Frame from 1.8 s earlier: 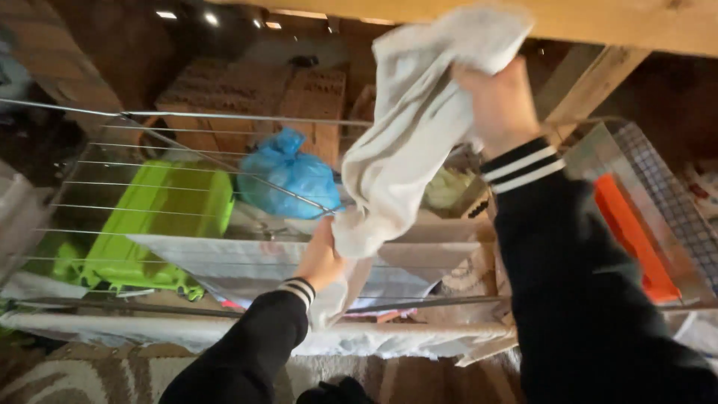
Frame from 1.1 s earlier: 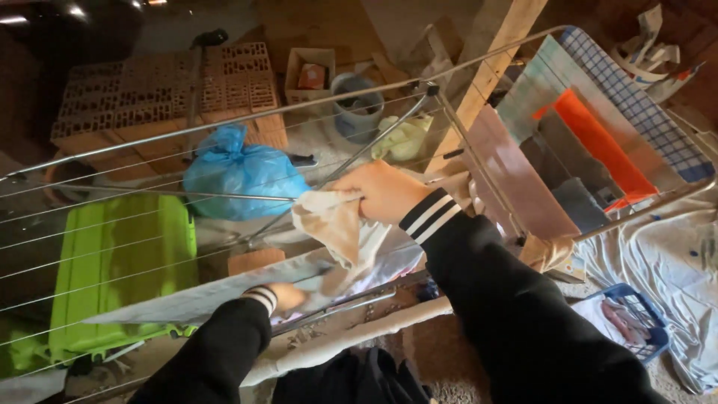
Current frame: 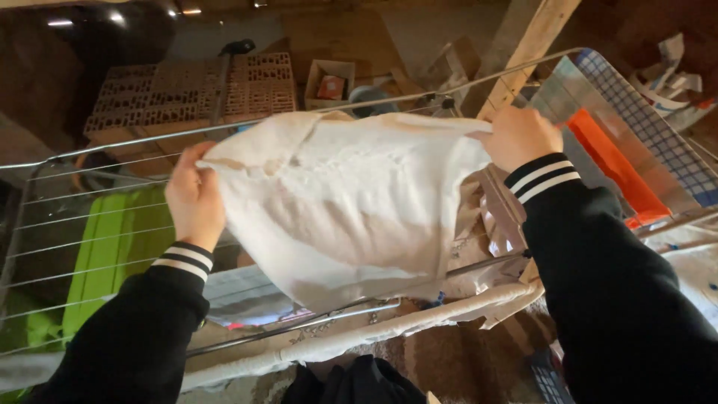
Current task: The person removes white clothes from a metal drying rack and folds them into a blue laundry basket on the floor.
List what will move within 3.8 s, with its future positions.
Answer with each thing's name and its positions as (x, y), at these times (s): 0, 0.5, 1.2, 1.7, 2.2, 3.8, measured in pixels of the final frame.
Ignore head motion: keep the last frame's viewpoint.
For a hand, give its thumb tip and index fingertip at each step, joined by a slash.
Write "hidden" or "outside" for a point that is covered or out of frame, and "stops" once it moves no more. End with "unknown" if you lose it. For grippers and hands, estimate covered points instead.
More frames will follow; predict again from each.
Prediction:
plain white cloth: (342, 204) (337, 206) (345, 280) (340, 298) (333, 264) (351, 262)
left hand: (206, 167)/(215, 147) (222, 209)/(222, 192) (289, 297)/(274, 300) (264, 303)/(250, 319) (233, 285)/(228, 292) (319, 293)/(298, 291)
right hand: (468, 137)/(487, 139) (437, 139)/(439, 123) (386, 257)/(400, 249) (411, 243)/(426, 246) (421, 225)/(436, 236) (419, 257)/(430, 238)

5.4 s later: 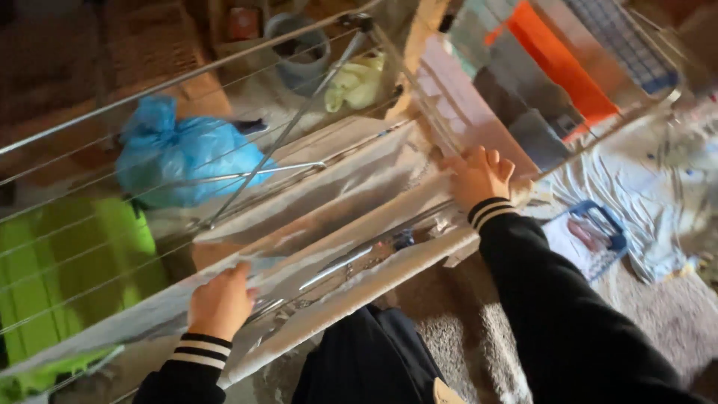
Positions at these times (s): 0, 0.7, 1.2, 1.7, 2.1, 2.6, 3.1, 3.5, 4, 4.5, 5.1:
plain white cloth: (348, 245) (394, 233) stops
white cloth with red print: (568, 244) (568, 244) (568, 244) (568, 244) (562, 246) (660, 227) (647, 230) outside outside outside outside
left hand: (249, 290)/(250, 269) (558, 276)/(566, 269) (566, 262)/(563, 255) (536, 247)/(537, 251) (530, 254)/(527, 255) (588, 214)/(570, 222) (597, 238)/(600, 220) outside outside outside outside
right hand: (460, 179)/(454, 168) (572, 327)/(576, 314) (579, 316)/(574, 314) (540, 285)/(544, 294) (538, 272)/(538, 272) (606, 236)/(587, 234) (642, 224)/(628, 224) outside outside outside outside

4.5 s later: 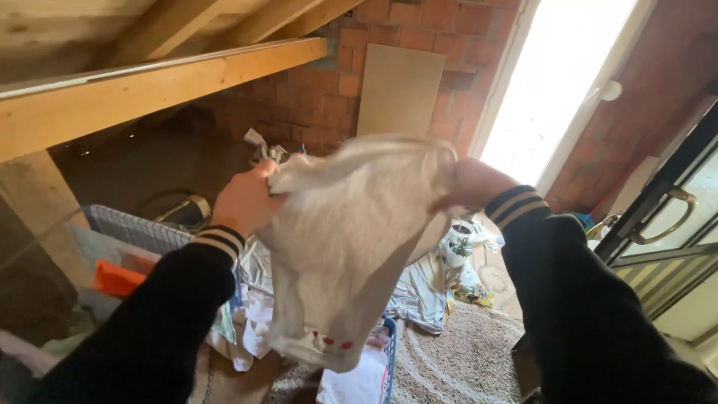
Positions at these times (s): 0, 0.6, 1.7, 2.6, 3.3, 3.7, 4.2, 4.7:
white cloth with red print: (348, 241) (312, 286) outside hidden outside hidden hidden hidden
left hand: (277, 189)/(268, 175) (270, 245)/(282, 227) outside unknown
right hand: (441, 179)/(448, 181) (352, 240)/(326, 210) unknown

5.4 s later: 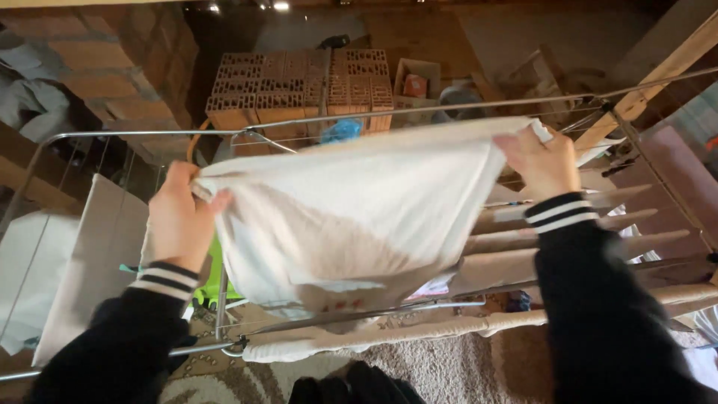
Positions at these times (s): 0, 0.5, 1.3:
white cloth with red print: (348, 219) (349, 257) (357, 286)
left hand: (203, 191)/(207, 178) (293, 286)/(287, 291) (268, 292)/(261, 299)
right hand: (512, 131)/(501, 145) (400, 264)/(409, 265) (449, 261)/(464, 271)

